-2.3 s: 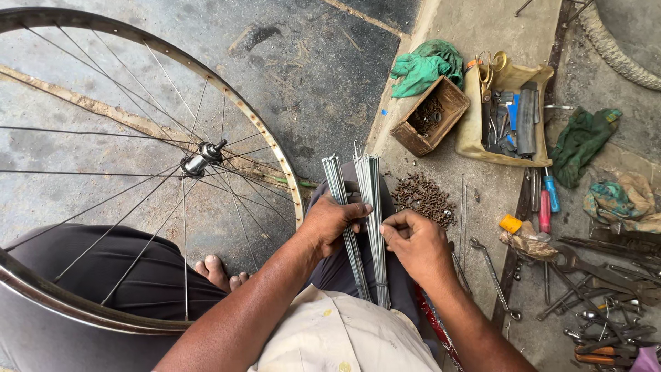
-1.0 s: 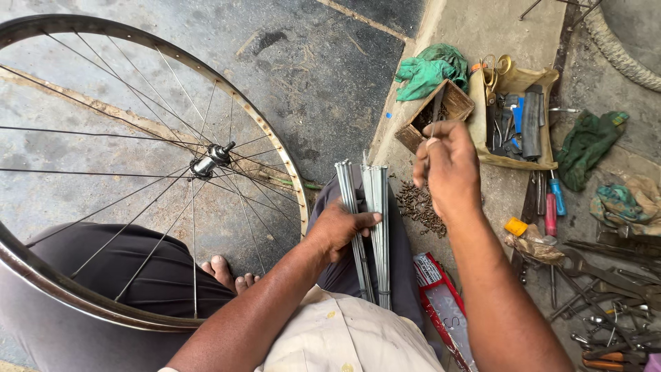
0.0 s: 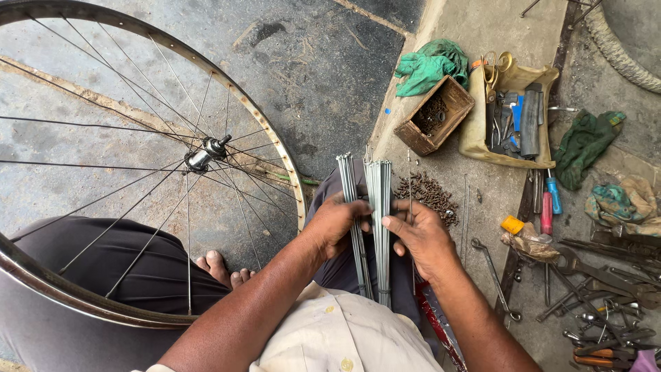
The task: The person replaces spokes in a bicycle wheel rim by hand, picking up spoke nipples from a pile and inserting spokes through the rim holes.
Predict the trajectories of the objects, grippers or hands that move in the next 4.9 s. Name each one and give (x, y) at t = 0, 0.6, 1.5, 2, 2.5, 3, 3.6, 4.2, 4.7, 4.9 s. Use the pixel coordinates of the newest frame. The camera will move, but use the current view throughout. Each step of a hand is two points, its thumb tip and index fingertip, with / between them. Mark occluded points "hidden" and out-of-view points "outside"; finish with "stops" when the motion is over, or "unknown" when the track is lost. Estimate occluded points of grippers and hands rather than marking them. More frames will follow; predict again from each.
small bunch of loose silver spokes: (411, 219) (413, 225) (401, 220) (395, 218) (405, 230) (406, 234) (396, 229) (396, 223) (426, 172) (409, 187)
right hand: (386, 220)/(387, 208) (382, 221)/(388, 216) (394, 178)/(390, 173) (378, 236)/(388, 234) (385, 238)/(386, 241) (385, 242)/(389, 240) (379, 237)/(382, 239) (383, 234)/(386, 230) (419, 164)/(413, 163) (388, 191)/(392, 189)

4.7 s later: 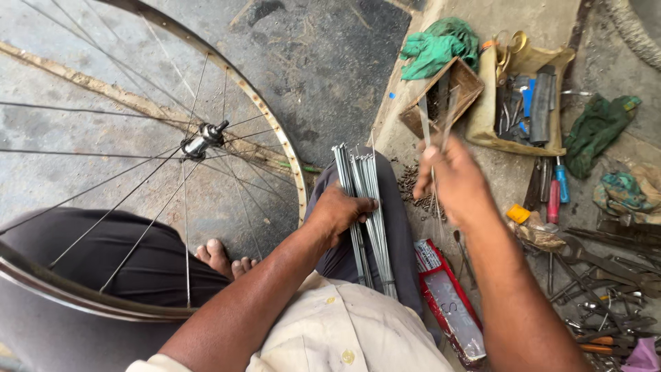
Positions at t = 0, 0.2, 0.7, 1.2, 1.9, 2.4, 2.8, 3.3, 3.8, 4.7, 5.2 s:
large tied bunch of silver spokes: (367, 221) (367, 221) (367, 221) (364, 220) (365, 220) (371, 218) (376, 219) stops
small bunch of loose silver spokes: (434, 160) (412, 175) (403, 171) (529, 157) (481, 218) (476, 198) stops
right hand: (425, 151)/(419, 150) (392, 179)/(397, 177) (386, 173)/(389, 176) (494, 154)/(490, 152) (470, 200)/(478, 196) (377, 214)/(385, 198) (391, 210)/(392, 202) (399, 213)/(394, 200) (401, 211)/(398, 197) (389, 214)/(394, 200) (391, 212)/(393, 202)

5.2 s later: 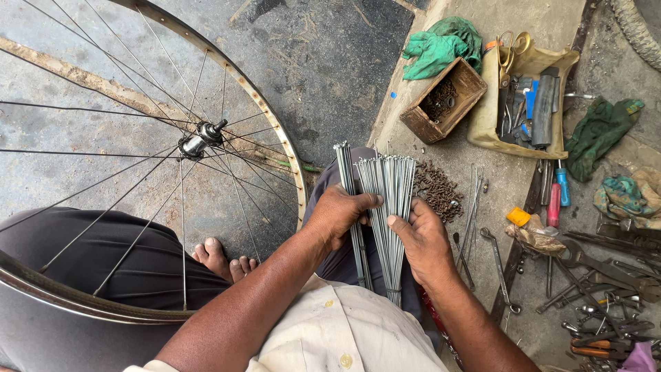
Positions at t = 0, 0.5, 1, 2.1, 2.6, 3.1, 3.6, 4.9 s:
large tied bunch of silver spokes: (379, 223) (380, 223) (381, 223) (378, 224) (378, 223) (377, 224) (380, 225) (363, 225)
right hand: (390, 218)/(392, 207) (391, 218)/(398, 204) (392, 221)/(400, 204) (387, 225)/(399, 207) (392, 217)/(402, 198) (373, 138)/(376, 133) (406, 115)/(408, 114) (501, 162)/(492, 169)

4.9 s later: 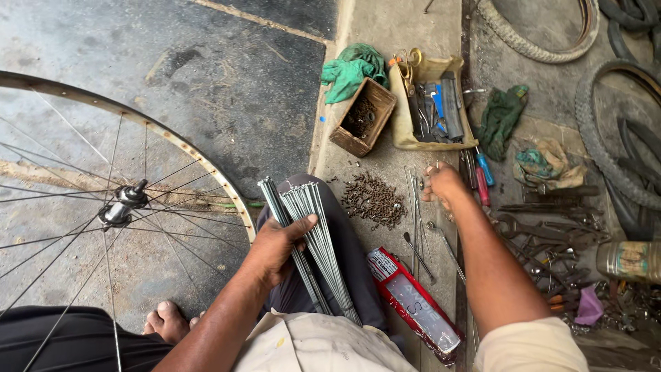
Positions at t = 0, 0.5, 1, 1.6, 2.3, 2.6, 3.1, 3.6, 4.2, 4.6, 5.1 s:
bicycle wheel with metal rim and hub: (123, 206) (123, 206) (123, 206) (123, 206) (123, 206) (123, 206) (123, 206) (126, 206) (134, 200) (154, 191) (202, 175)
large tied bunch of silver spokes: (313, 250) (314, 250) (316, 247) (300, 233) (419, 288) (401, 300) stops
small bunch of loose silver spokes: (417, 222) (417, 222) (417, 222) (417, 222) (417, 222) (417, 222) (417, 222) (410, 204) (415, 215) (460, 193) (435, 168)
left hand: (315, 219)/(313, 220) (315, 220)/(313, 215) (306, 227)/(311, 222) (290, 210)/(312, 203) (321, 228)/(334, 229) (316, 232)/(328, 233) (247, 228)/(254, 218) (199, 294)/(182, 295) (197, 290)/(178, 292) (196, 295)/(175, 290) (103, 207)/(46, 164)
right hand: (425, 162)/(421, 169) (418, 177)/(415, 167) (333, 249)/(327, 235) (301, 260)/(319, 226) (421, 308)/(426, 281) (411, 319)/(411, 292) (402, 264)/(415, 258) (405, 217)/(416, 213) (408, 219)/(417, 217) (446, 203)/(442, 194) (423, 178)/(422, 178)

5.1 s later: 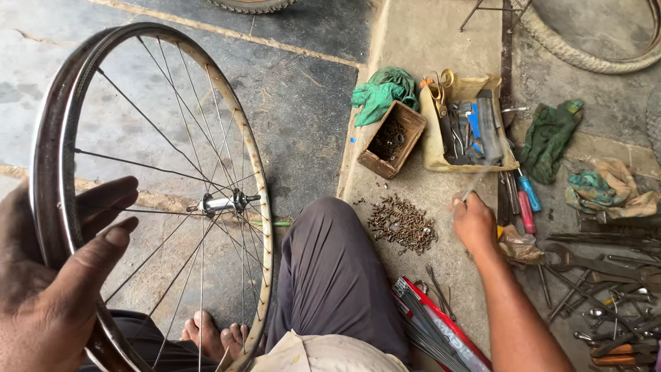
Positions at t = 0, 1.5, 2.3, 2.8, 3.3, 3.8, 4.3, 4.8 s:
bicycle wheel with metal rim and hub: (220, 205) (179, 217) (171, 215) (204, 228) (219, 236) (194, 243) (172, 250) (208, 235)
small bunch of loose silver spokes: (470, 196) (439, 221) stops
single silver spoke: hidden (282, 151) (234, 171) (242, 207) (250, 221) (146, 283) (132, 301) hidden
left hand: (114, 245)/(72, 204) (8, 316)/outside (110, 345)/(19, 328) outside/(40, 209) (163, 258)/(171, 255) outside/(39, 317) outside/(70, 348) outside
right hand: (456, 206)/(455, 205) (250, 174)/(253, 171) (219, 182)/(211, 194) (234, 211)/(220, 209) (235, 234)/(229, 218) (218, 242)/(215, 222) (151, 295)/(146, 286) (196, 304)/(190, 295)

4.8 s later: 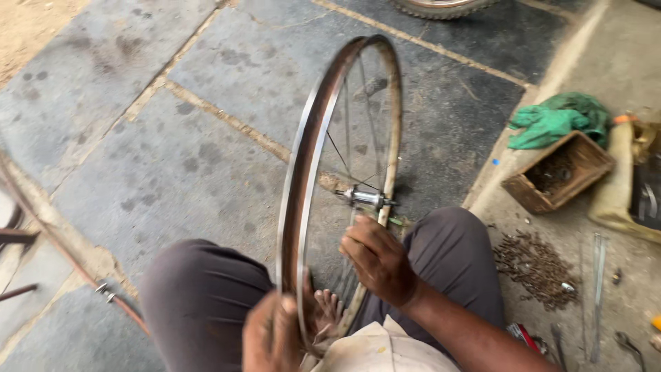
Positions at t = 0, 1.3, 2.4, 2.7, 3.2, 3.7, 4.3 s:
bicycle wheel with metal rim and hub: (365, 197) (353, 186) (368, 181) (387, 179) (394, 167) stops
small spoke nipple: hidden hidden hidden hidden hidden (552, 251) (588, 245)
left hand: (288, 295)/(308, 303) (356, 205)/(369, 164) (322, 203)/(317, 147) (335, 188)/(323, 136) (349, 216)/(333, 173) (367, 237)/(355, 202) (366, 231)/(358, 207)
right hand: (340, 250)/(343, 240) (380, 196)/(376, 184) (533, 280)/(538, 270) (545, 283)/(553, 268) (555, 276)/(558, 267) (551, 252)/(551, 249) (591, 249)/(588, 246)

